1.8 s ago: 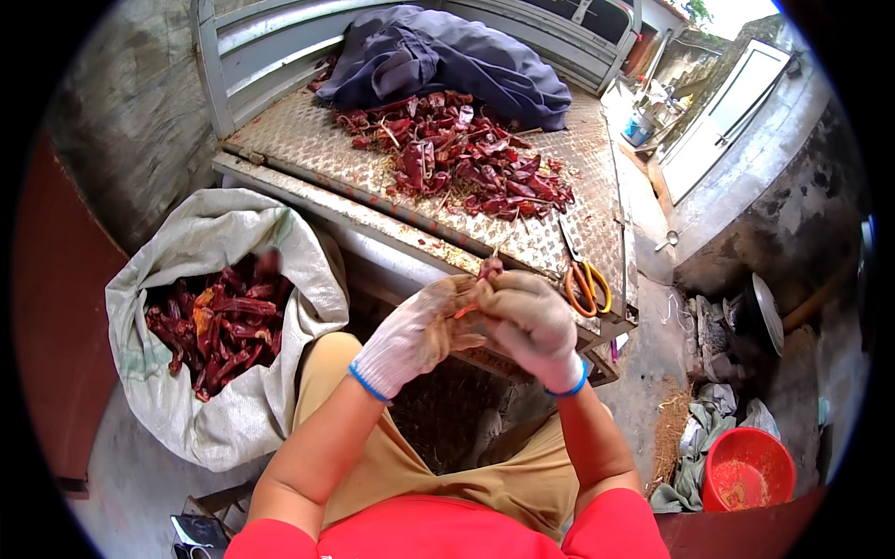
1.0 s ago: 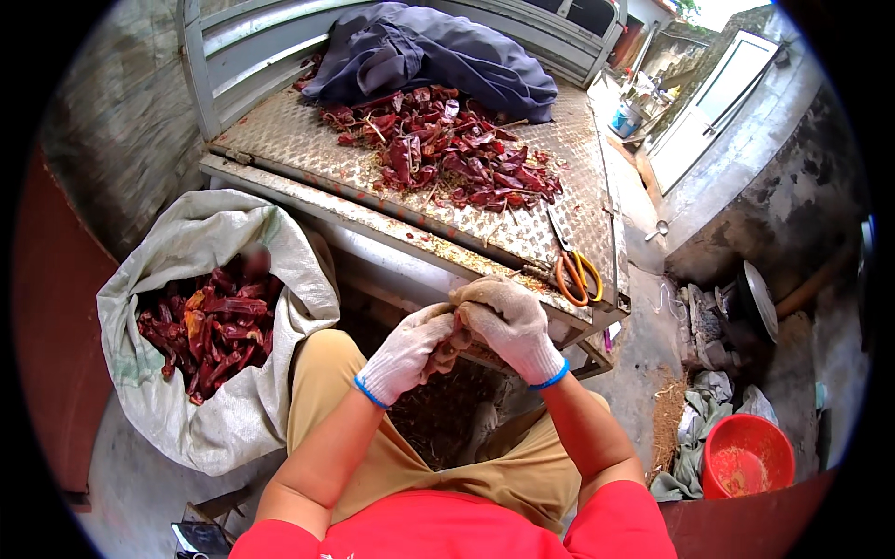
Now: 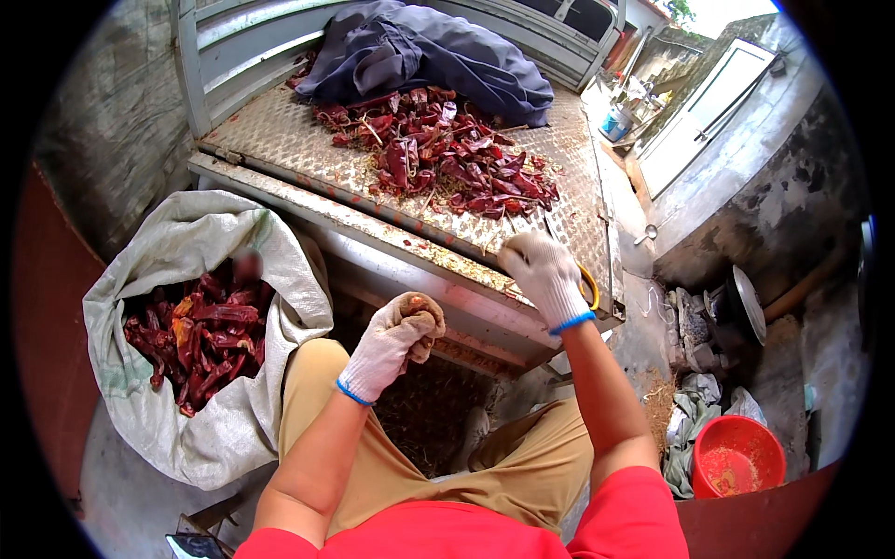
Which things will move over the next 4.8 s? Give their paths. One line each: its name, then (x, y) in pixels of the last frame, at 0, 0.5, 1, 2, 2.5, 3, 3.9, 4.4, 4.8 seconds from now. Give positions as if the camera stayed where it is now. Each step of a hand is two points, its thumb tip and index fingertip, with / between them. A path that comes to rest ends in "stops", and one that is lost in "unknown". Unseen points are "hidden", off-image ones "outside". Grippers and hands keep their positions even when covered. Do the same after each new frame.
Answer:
small dried red chili: (417, 305) (399, 302) (406, 314) stops
short dried red chili piece: hidden hidden hidden (516, 212) (322, 240) (302, 323) stops
left hand: (429, 318)/(434, 321) (411, 309)/(415, 310) (408, 302)/(416, 304) (421, 304)/(430, 306) (417, 306)/(425, 306) stops
right hand: (505, 256)/(507, 246) (502, 242)/(498, 229) (495, 216)/(492, 200) (520, 217)/(516, 210) (343, 250)/(335, 235) (488, 203)/(491, 193) (396, 199)/(387, 193) (522, 207)/(525, 191) (555, 199)/(551, 196)

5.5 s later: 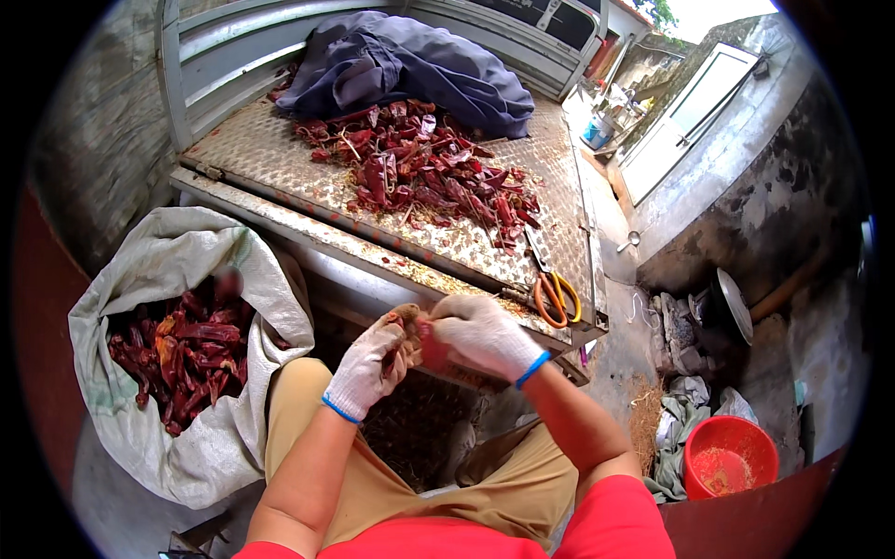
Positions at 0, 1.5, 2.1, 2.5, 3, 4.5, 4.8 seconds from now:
large dried red chili: (431, 345) (407, 352) stops
right hand: (437, 329)/(433, 333) (531, 242)/(519, 222) (516, 258)/(513, 238) (509, 269)/(505, 259) (510, 269)/(509, 262) (511, 270)/(513, 265) (529, 251)/(524, 245)

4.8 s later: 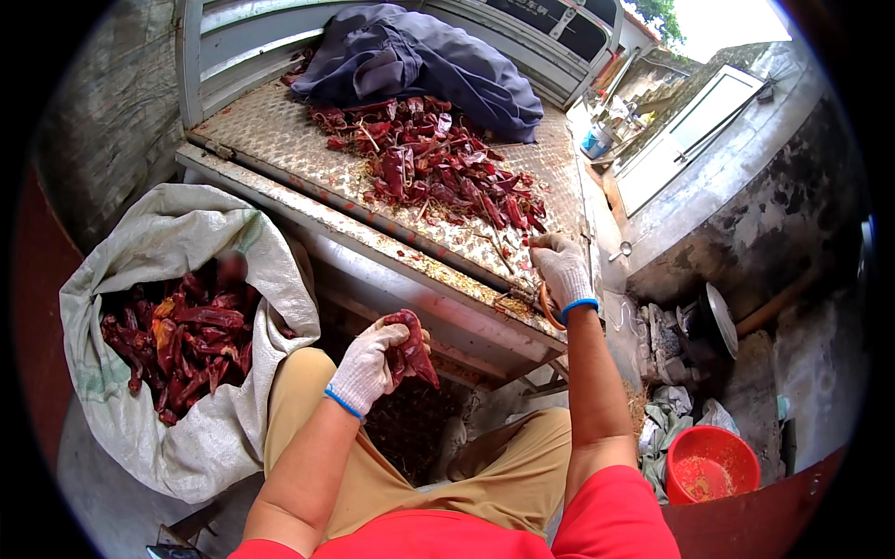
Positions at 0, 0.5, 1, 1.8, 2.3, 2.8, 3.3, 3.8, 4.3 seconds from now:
large dried red chili: (413, 348) (412, 356) (415, 358) (421, 360) (420, 359) (424, 356) (414, 353) (420, 353) (407, 366)
left hand: (400, 331)/(405, 319) (402, 336)/(408, 326) (405, 341)/(408, 329) (414, 344)/(416, 332) (413, 339)/(416, 331) (416, 336)/(418, 327) (405, 334)/(409, 324) (411, 333)/(415, 324) (404, 332)/(409, 329)
right hand: (532, 251)/(527, 246) (363, 207)/(359, 200) (540, 219)/(538, 214) (553, 223)/(552, 217) (544, 224)/(544, 222) (532, 195)/(530, 197) (416, 198)/(420, 183) (537, 211)/(531, 202) (292, 265)/(286, 239)

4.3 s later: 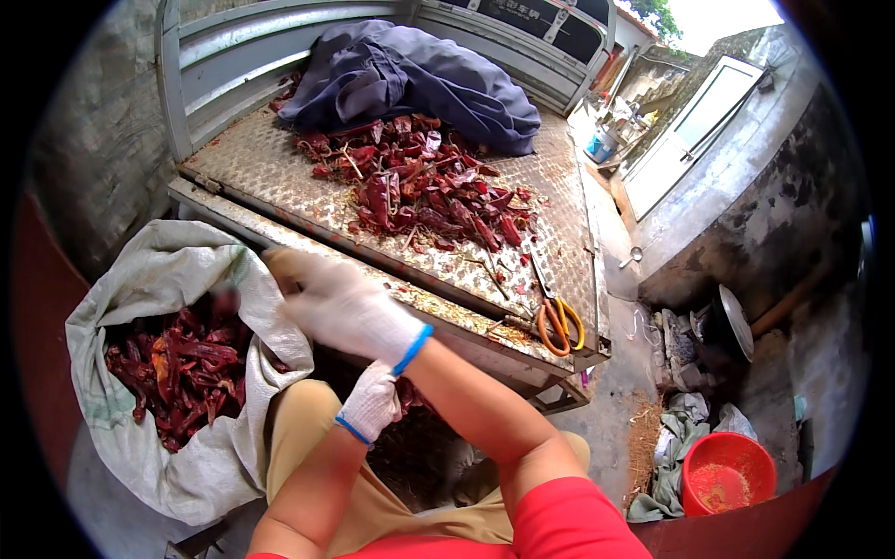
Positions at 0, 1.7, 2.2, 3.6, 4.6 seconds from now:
orange and yellow handled scissors: (551, 306) (551, 306) (551, 306) (554, 304) (472, 390)
large dried red chili: (408, 395) (412, 380) (408, 378) (398, 377) (393, 388)
left hand: (404, 362)/(410, 358) (400, 359)/(403, 346) (397, 359)/(399, 345) (417, 357)/(422, 357) (419, 377)/(423, 368)
right hand: (281, 304)/(276, 276) (450, 239)/(456, 225) (478, 249)/(476, 245) (562, 334)/(572, 318) (472, 423)/(489, 381)

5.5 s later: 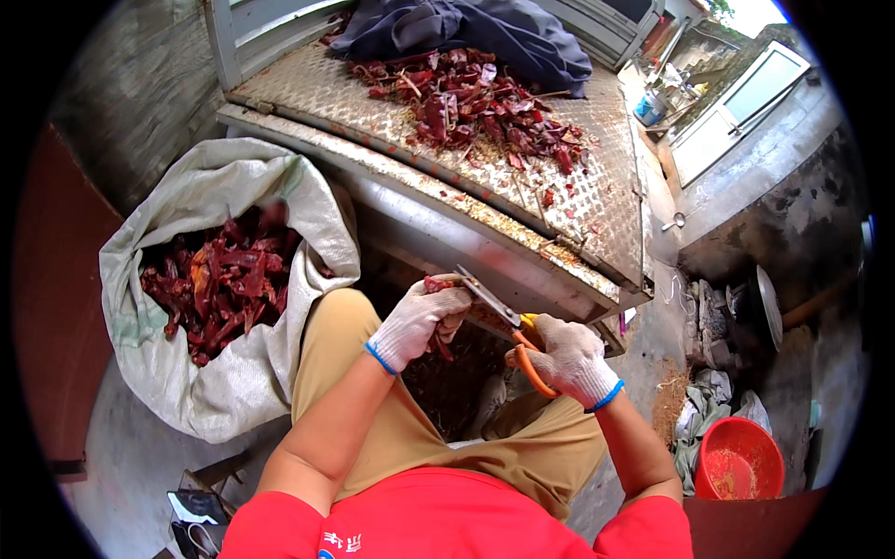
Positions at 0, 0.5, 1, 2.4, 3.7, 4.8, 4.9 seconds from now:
orange and yellow handled scissors: (519, 327) (626, 270) (611, 231) (618, 238) stops
large dried red chili: (438, 307) (499, 307) hidden hidden hidden hidden hidden
stubby dried red chili: hidden hidden hidden (563, 144) (500, 314) stops
left hand: (466, 295)/(468, 295) (496, 321)/(497, 312) (400, 288)/(392, 292) (266, 272)/(239, 246) (495, 315)/(504, 311) (496, 332)/(496, 325) (497, 325)/(491, 322)
right hand: (507, 356)/(536, 335) (622, 269)/(629, 268) (622, 235)/(632, 236) (566, 153)/(570, 138) (511, 314)/(511, 299) (510, 283)/(495, 287) (518, 278)/(498, 284)

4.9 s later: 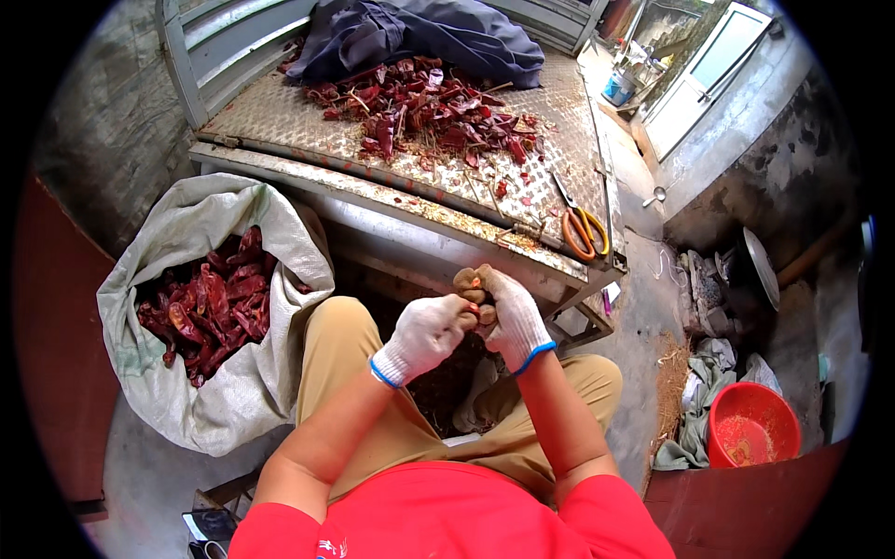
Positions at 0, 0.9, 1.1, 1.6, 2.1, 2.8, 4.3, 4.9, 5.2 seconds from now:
stubby dried red chili: (474, 310) (411, 252) (416, 249) (420, 253) (414, 261) hidden hidden hidden hidden
slender dried red chili: hidden hidden (516, 144) (448, 260) (434, 267) (411, 263) (421, 277) (404, 275) (402, 278)
left hand: (468, 317)/(463, 315) (422, 262)/(420, 253) (424, 258)/(428, 257) (431, 266)/(439, 254) (425, 258)/(436, 259) (422, 265)/(429, 258) (432, 281)/(436, 272) (427, 281)/(422, 294) (423, 283)/(422, 295)
right hand: (485, 270)/(466, 278) (487, 154)/(488, 149) (511, 148)/(514, 132) (449, 253)/(437, 230) (435, 262)/(439, 243) (437, 252)/(437, 240) (434, 250)/(426, 256) (427, 270)/(421, 264) (430, 255)/(416, 265)

